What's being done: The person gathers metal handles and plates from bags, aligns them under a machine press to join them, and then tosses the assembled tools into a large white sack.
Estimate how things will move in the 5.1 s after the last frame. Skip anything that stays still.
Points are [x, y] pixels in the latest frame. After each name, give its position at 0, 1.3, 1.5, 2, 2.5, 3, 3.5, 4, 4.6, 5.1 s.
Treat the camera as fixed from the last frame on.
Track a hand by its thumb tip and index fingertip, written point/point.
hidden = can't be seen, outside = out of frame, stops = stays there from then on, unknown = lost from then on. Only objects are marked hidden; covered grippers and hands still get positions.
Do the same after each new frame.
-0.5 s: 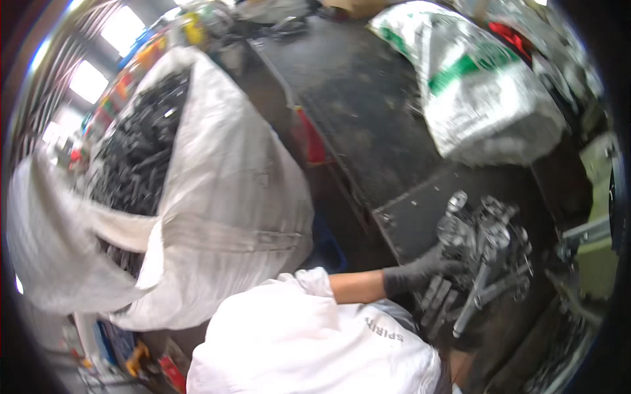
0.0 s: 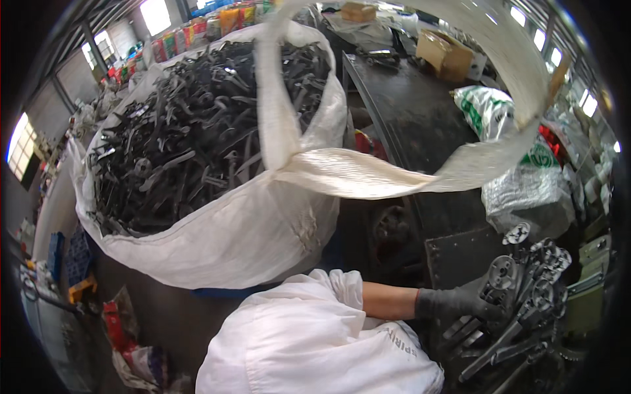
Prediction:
white woven sack with green logo: [518, 167] [518, 167] [518, 167] [530, 171] [527, 163] [515, 166] [525, 173] [546, 172] [538, 189] [531, 186]
small bunch of flat metal handles: hidden hidden hidden [508, 194] [508, 194] [494, 172] [527, 258] [534, 283] [534, 283] hidden
left hand: [503, 318]/[510, 308] [484, 247]/[487, 239] [492, 235]/[511, 216] [519, 189]/[520, 183] [536, 130]/[536, 126] [522, 132]/[519, 129] [527, 163]/[525, 162] [517, 217]/[520, 217] [500, 278]/[499, 278] [442, 176]/[443, 163]
right hand: [523, 231]/[515, 200] [558, 229]/[557, 211] [515, 276]/[515, 266] [513, 273]/[514, 266] [510, 197]/[515, 190] [481, 185]/[491, 170] [519, 268]/[532, 250] [541, 219]/[547, 222] [545, 247]/[556, 245] [537, 230]/[538, 222]

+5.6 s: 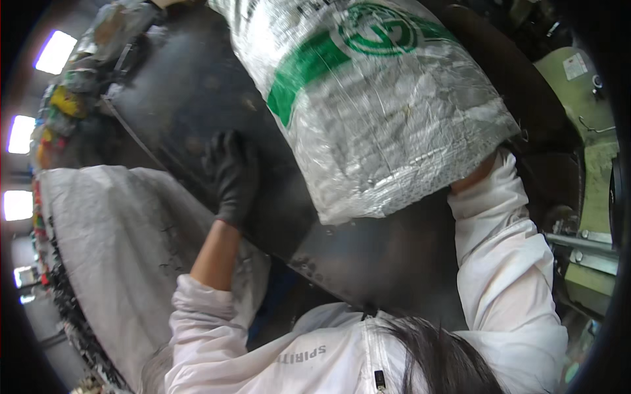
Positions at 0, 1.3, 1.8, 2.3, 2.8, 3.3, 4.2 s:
large bunch of dark metal handles: hidden [492, 237] [498, 253] [506, 199] [508, 233] [503, 229] [506, 219]
handful of round-headed metal parts: hidden hidden hidden [564, 304] [533, 303] [520, 324] [506, 298]
left hand: [280, 136]/[264, 121] [271, 137]/[256, 127] [482, 268]/[500, 255] [505, 214]/[516, 197] [483, 261]/[499, 246] [480, 244]/[500, 230] [496, 273]/[488, 266]
right hand: [455, 86]/[449, 74] [444, 215]/[453, 190] [521, 312]/[536, 305] [564, 314]/[565, 312] [535, 312]/[542, 303] [525, 344]/[542, 335] [522, 285]/[528, 282]

